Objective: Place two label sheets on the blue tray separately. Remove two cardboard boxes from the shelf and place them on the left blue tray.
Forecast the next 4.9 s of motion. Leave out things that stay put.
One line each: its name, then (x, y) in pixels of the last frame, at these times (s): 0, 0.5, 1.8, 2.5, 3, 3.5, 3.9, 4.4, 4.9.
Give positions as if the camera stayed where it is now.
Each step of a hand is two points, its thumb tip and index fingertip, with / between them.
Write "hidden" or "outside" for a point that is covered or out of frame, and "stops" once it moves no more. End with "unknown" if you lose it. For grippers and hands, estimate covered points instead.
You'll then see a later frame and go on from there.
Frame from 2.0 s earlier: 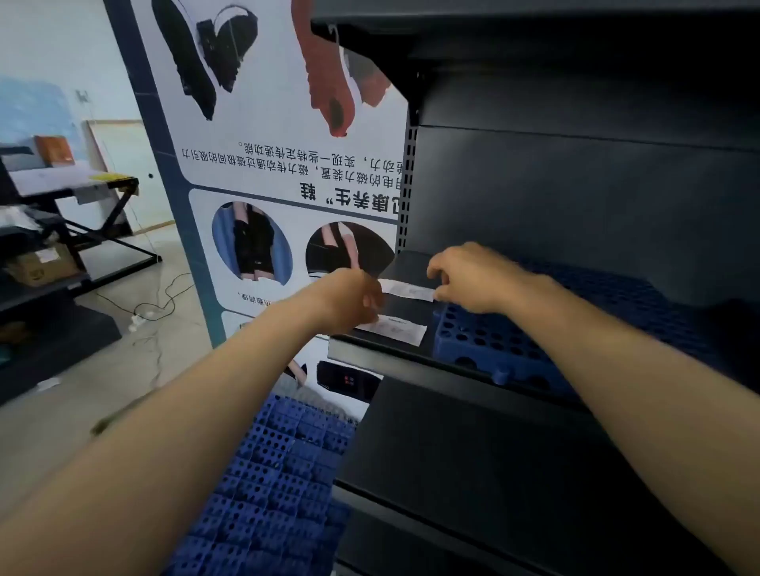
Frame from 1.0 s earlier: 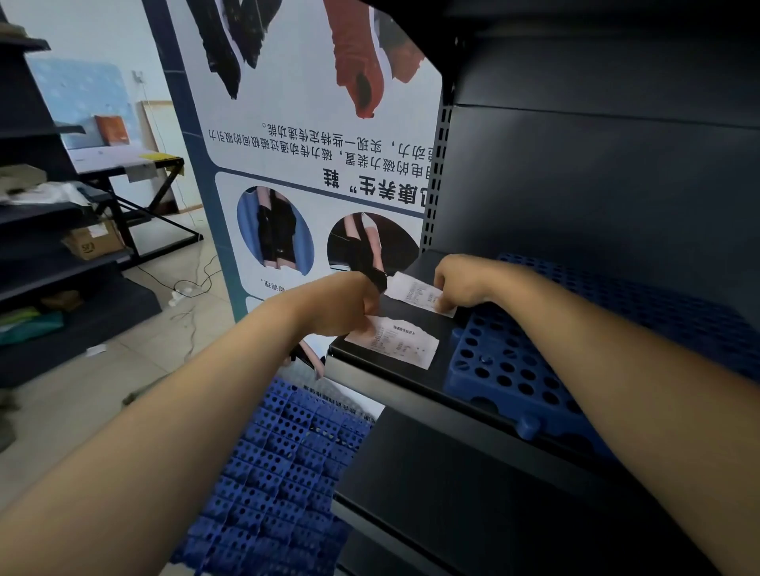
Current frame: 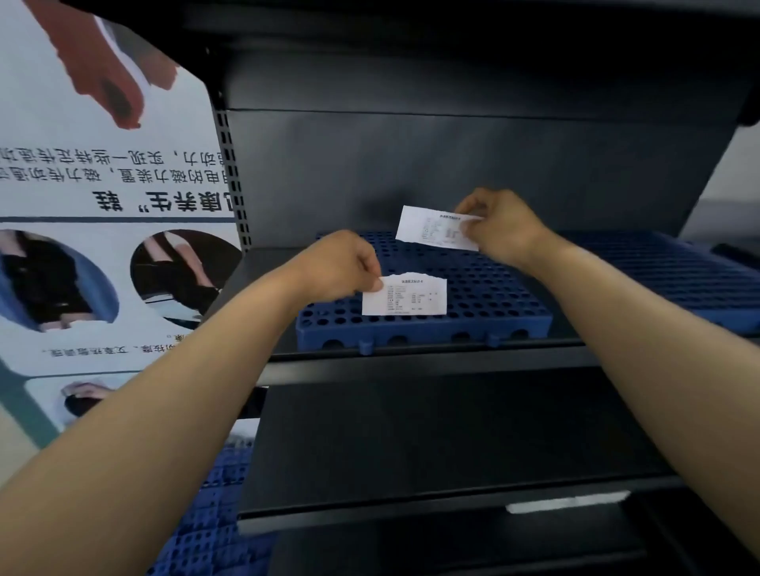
white label sheet: (405, 296) (416, 306) (424, 308) stops
white label sheet: (438, 228) (474, 238) (717, 294) stops
left hand: (385, 286)/(382, 284) (392, 298)/(392, 291) (725, 289)/(718, 281) outside/(759, 278) outside outside outside outside outside
right hand: (467, 220)/(453, 216) (496, 230)/(496, 224) (738, 281)/(734, 280) outside outside outside outside outside outside

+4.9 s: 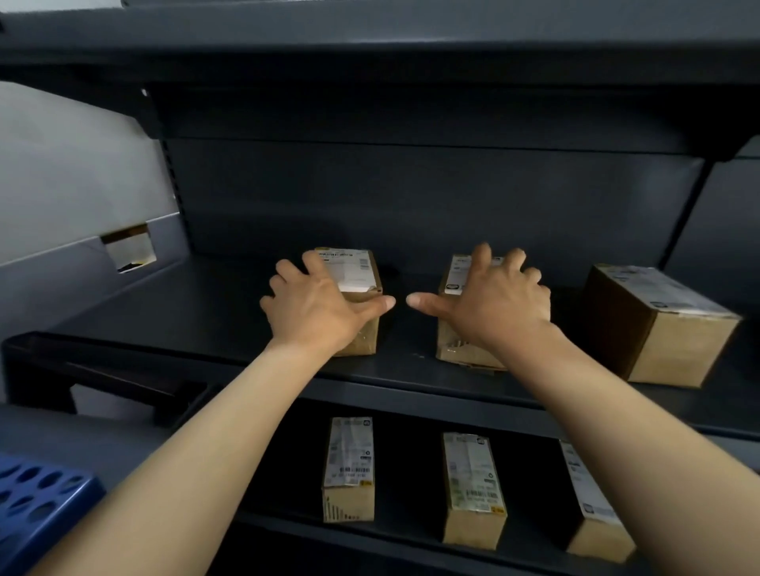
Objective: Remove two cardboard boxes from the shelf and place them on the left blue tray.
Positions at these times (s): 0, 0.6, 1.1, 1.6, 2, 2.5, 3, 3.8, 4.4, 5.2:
labeled cardboard box: (350, 295) (350, 292) (351, 251) outside hidden hidden hidden hidden hidden hidden
labeled cardboard box: (470, 312) (477, 299) (468, 258) (321, 316) hidden hidden hidden hidden hidden hidden
left hand: (394, 298)/(310, 256) (385, 298)/(313, 265) (408, 291)/(300, 222) unknown
right hand: (405, 295)/(484, 250) (439, 308)/(512, 259) (436, 294)/(498, 218) (265, 413)/(342, 235) unknown

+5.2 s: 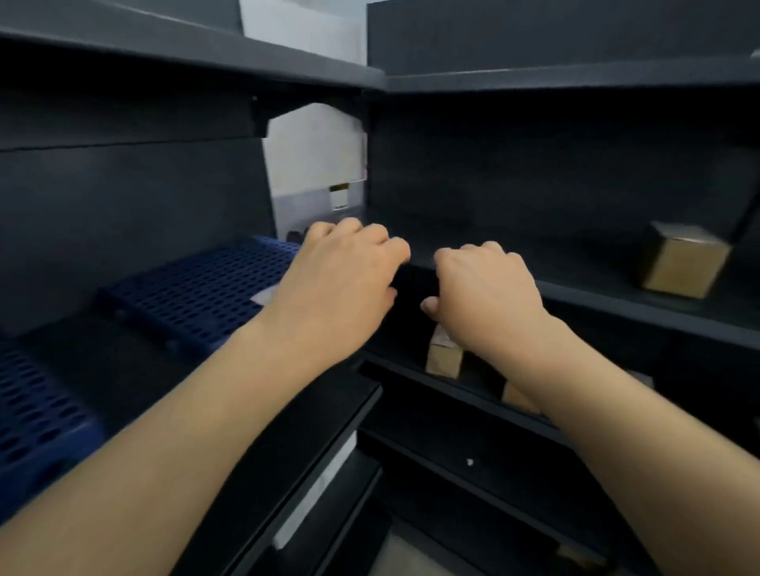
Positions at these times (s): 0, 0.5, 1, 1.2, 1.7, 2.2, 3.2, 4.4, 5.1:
labeled cardboard box: (684, 259) (684, 259) (684, 259) (684, 259) (688, 254) (690, 273) (613, 382) (596, 373) (480, 300)
labeled cardboard box: (520, 397) (520, 397) (520, 397) (520, 397) (520, 397) (520, 397) (520, 397) (516, 365) (351, 298)
left hand: (404, 275)/(413, 243) (700, 282)/(709, 256) (683, 269)/(694, 252) (662, 260)/(672, 244) (648, 256)/(654, 245) (661, 310)/(661, 292) (562, 387)/(536, 361) (556, 393)/(512, 356) (431, 365)/(366, 303)
right hand: (427, 284)/(439, 273) (731, 281)/outside (699, 264)/(751, 243) (668, 245)/(727, 224) (668, 245)/(726, 233) (688, 270)/(738, 240) (605, 386)/(640, 359) (590, 380)/(623, 348) (474, 326)/(503, 257)

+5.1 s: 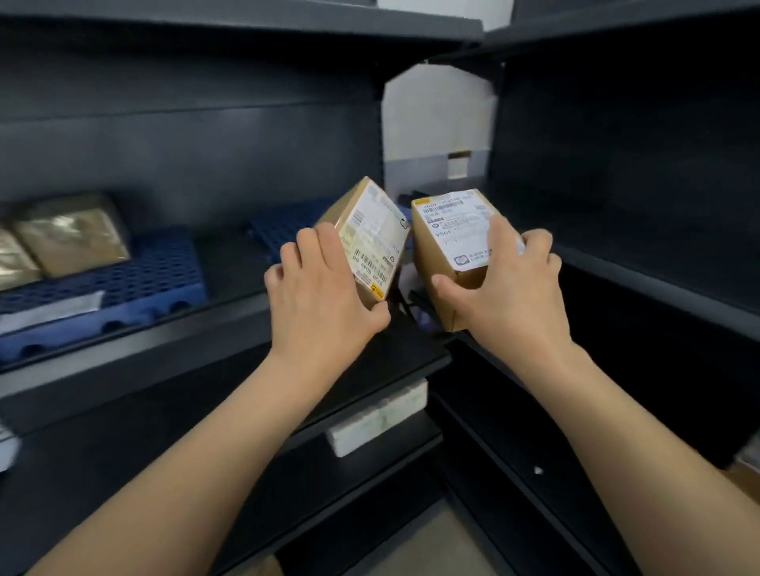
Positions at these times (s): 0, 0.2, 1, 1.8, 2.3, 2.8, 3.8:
labeled cardboard box: (460, 252) (338, 204) (97, 175) (109, 192) (108, 200) (108, 211) (113, 198)
labeled cardboard box: (363, 240) (237, 202) outside outside outside outside outside
left hand: (386, 300)/(328, 229) (264, 273)/(183, 188) outside outside outside outside outside
right hand: (435, 272)/(492, 210) (316, 227)/(369, 159) (86, 181)/(148, 145) (86, 165)/(148, 176) (108, 163)/(150, 187) (122, 172)/(167, 188) (4, 168)/(14, 170)

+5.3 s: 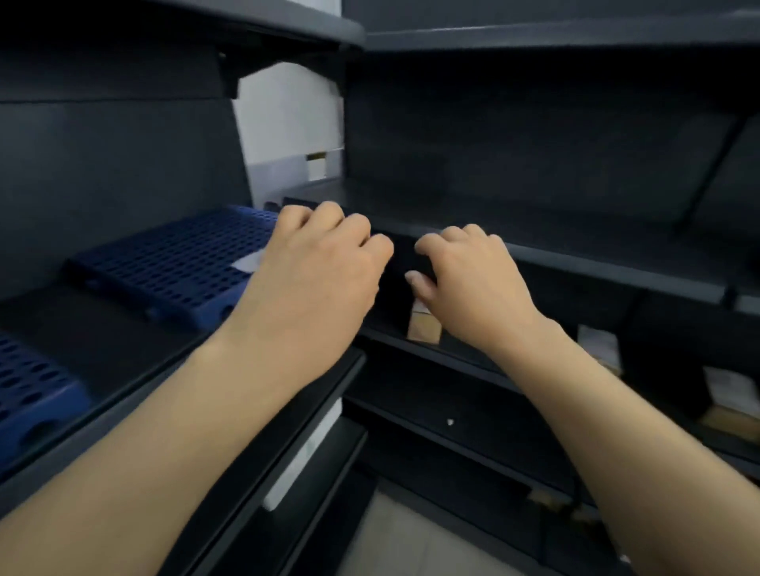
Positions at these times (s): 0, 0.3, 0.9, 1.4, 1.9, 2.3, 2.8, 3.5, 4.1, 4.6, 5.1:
labeled cardboard box: hidden hidden (612, 357) (612, 357) (568, 333) (509, 303) (490, 294) (482, 292) (432, 212) (100, 183) outside
labeled cardboard box: (425, 322) (425, 322) (425, 322) (425, 322) (425, 322) (425, 322) (436, 313) (414, 295) (284, 217) outside outside
left hand: (361, 279)/(363, 265) (570, 304)/(573, 291) (604, 355)/(604, 341) (567, 349)/(566, 340) (525, 337)/(521, 326) (465, 322)/(445, 300) (458, 316)/(425, 302) (439, 322)/(413, 275) (367, 283)/(335, 185) outside outside
right hand: (403, 262)/(415, 240) (592, 289)/(599, 274) (620, 363)/(642, 355) (581, 353)/(625, 350) (552, 336)/(587, 330) (498, 312)/(528, 296) (480, 305)/(507, 286) (474, 311)/(495, 277) (413, 251)/(442, 187) (86, 237)/(149, 145) outside

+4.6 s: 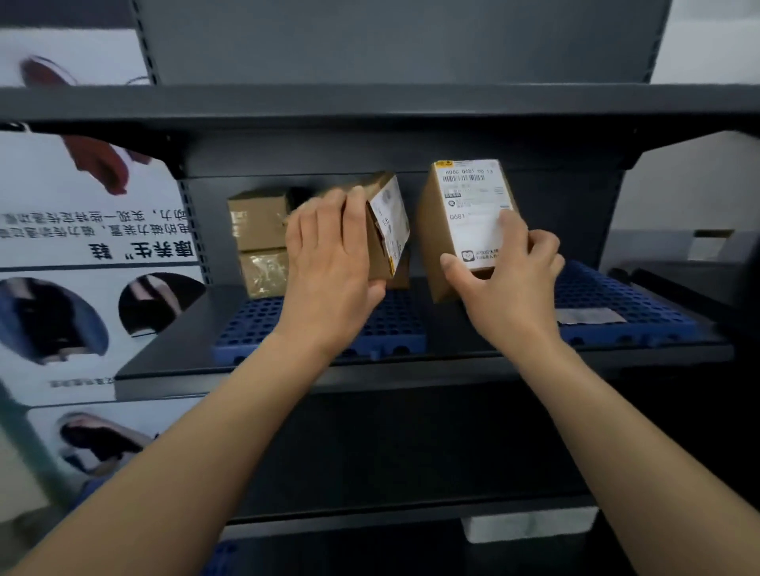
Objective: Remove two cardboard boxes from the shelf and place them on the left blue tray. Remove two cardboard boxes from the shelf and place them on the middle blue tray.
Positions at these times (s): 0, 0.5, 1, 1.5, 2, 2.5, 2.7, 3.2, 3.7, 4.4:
labeled cardboard box: (467, 226) (399, 195) (405, 185) (393, 186) (379, 194) (368, 213) (365, 208) (370, 210) (364, 206) (364, 206)
labeled cardboard box: (374, 226) (311, 198) (317, 204) (313, 213) stops
left hand: (376, 281)/(354, 190) (315, 243)/(294, 164) (329, 241)/(316, 171) (321, 245)/(327, 188) (314, 244)/(321, 187) (308, 248)/(319, 193) (306, 246)/(319, 193) (302, 241)/(322, 194) (342, 235)/(351, 221) (525, 277)/(538, 267)
right hand: (447, 252)/(503, 208) (391, 207)/(441, 180) (402, 188)/(441, 170) (394, 179)/(428, 174) (398, 167)/(403, 195) (395, 174)/(401, 211) (393, 171)/(389, 211) (376, 196)/(397, 203) (373, 219)/(382, 215) (565, 284)/(577, 281)

